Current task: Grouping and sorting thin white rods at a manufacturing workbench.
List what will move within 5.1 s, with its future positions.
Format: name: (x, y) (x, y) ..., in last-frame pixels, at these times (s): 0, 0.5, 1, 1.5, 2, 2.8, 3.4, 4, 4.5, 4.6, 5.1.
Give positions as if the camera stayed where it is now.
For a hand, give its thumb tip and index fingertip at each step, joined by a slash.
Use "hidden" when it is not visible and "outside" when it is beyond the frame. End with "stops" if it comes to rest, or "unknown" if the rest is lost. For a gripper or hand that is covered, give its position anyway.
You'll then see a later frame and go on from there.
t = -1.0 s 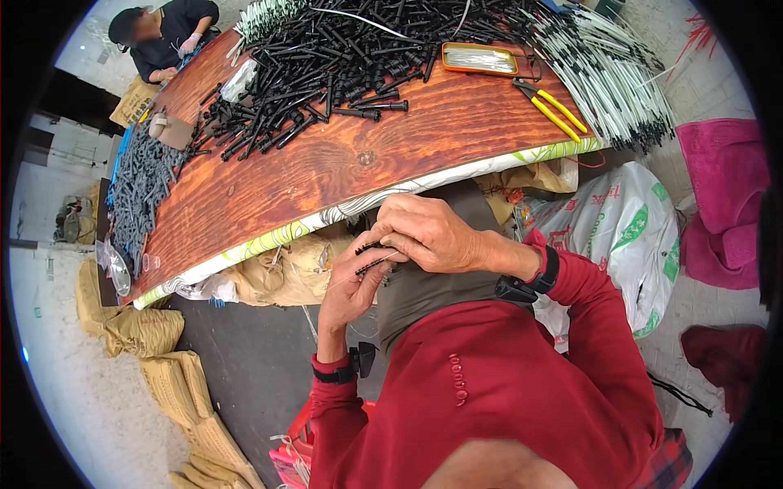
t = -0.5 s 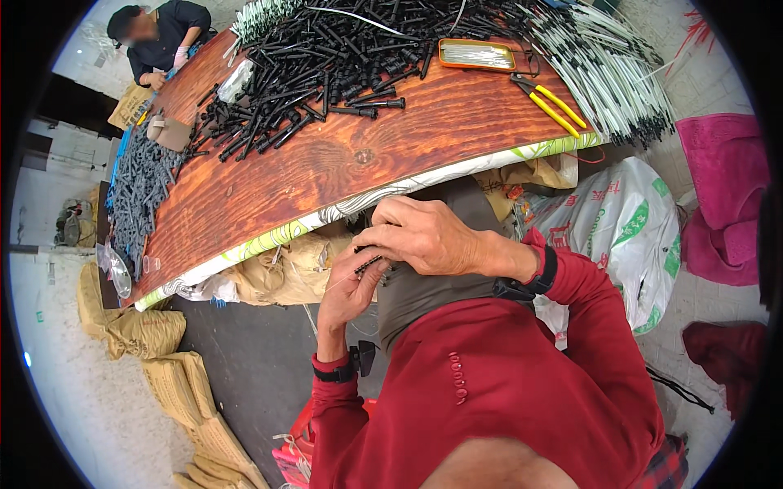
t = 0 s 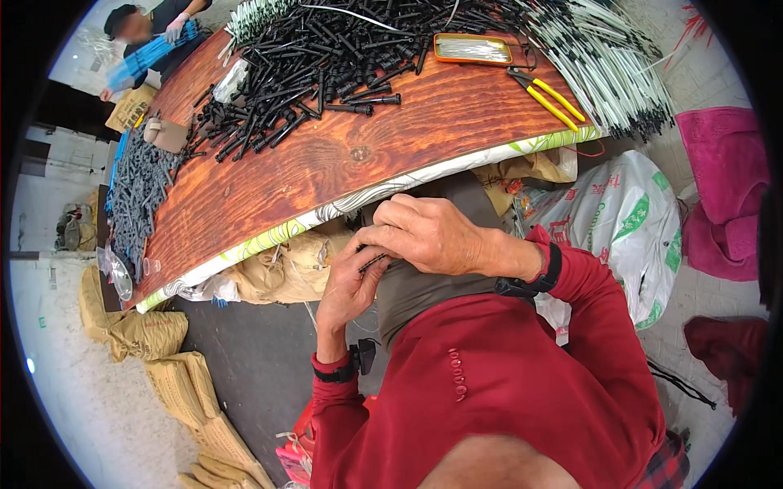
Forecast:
bundle of thin white rods with black tips: (373, 259) (380, 255) (379, 258) (381, 254) (381, 255) (386, 250) (393, 236) (407, 220) (403, 206) (398, 210) (388, 218)
left hand: (388, 261)/(393, 252) (395, 258)/(400, 250) (397, 263)/(401, 254) (397, 260)/(399, 252) (399, 260)/(407, 256) (402, 254)/(403, 253) (410, 239)/(409, 235) (405, 204)/(408, 204) (391, 176)/(401, 179) (389, 179)/(398, 182) (373, 194)/(383, 196)
right hand: (390, 248)/(374, 239) (397, 245)/(379, 230) (394, 252)/(375, 233) (396, 247)/(380, 233) (401, 243)/(389, 235) (403, 243)/(395, 229) (408, 231)/(407, 218) (422, 190)/(426, 180) (525, 50)/(525, 47) (544, 38)/(542, 34) (542, 56)/(542, 50)

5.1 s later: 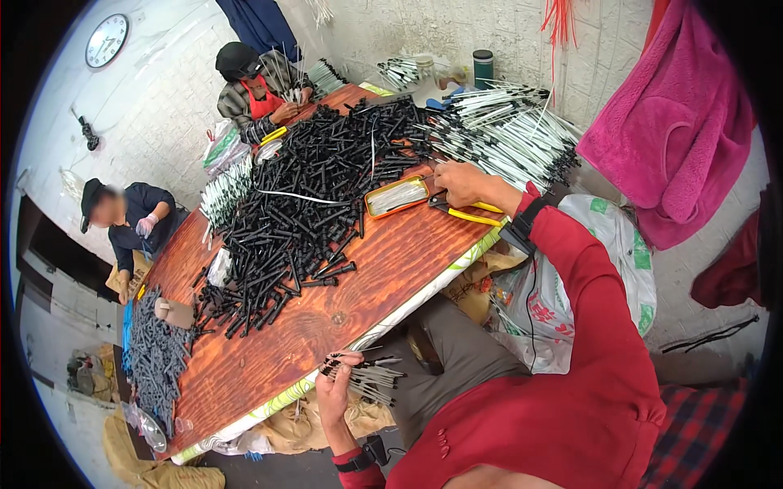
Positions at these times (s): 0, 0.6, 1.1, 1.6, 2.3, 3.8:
bundle of thin white rods with black tips: (365, 377) (366, 393) (367, 392) (369, 410) (371, 405) (354, 421)
black-framed eyeglasses: (434, 192) (391, 186) (429, 407) (412, 419) outside hidden
left hand: (349, 365)/(357, 363) (354, 382)/(363, 379) (361, 393)/(369, 390) (361, 401)/(369, 401) (360, 402)/(368, 399) (355, 419)/(363, 414)
right hand: (444, 195)/(442, 189) (412, 173)/(412, 182) (549, 443)/(520, 433) (566, 478)/(557, 479) (572, 467)/(567, 459) (370, 412)/(353, 403)

